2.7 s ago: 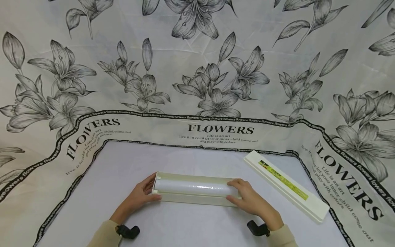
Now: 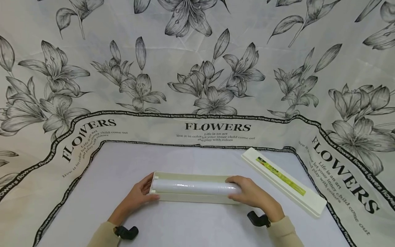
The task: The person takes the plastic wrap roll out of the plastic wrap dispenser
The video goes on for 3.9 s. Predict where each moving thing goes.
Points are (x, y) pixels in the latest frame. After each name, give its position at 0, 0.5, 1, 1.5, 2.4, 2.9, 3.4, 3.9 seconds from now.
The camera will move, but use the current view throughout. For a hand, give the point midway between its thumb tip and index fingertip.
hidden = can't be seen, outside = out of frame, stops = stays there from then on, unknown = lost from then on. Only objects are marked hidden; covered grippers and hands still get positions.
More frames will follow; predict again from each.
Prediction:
plastic wrap roll: (196, 187) (195, 187) (195, 187) (195, 187) (206, 181) (223, 175) (235, 174) (247, 175)
right hand: (233, 188) (229, 189) (224, 189) (224, 188) (236, 185) (253, 183) (265, 183) (274, 187)

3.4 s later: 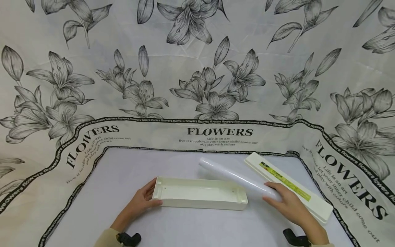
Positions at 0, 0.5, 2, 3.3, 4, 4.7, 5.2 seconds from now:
plastic wrap roll: (238, 178) (250, 180) (267, 186) (268, 190) stops
right hand: (268, 188) (278, 192) (294, 200) (295, 204) stops

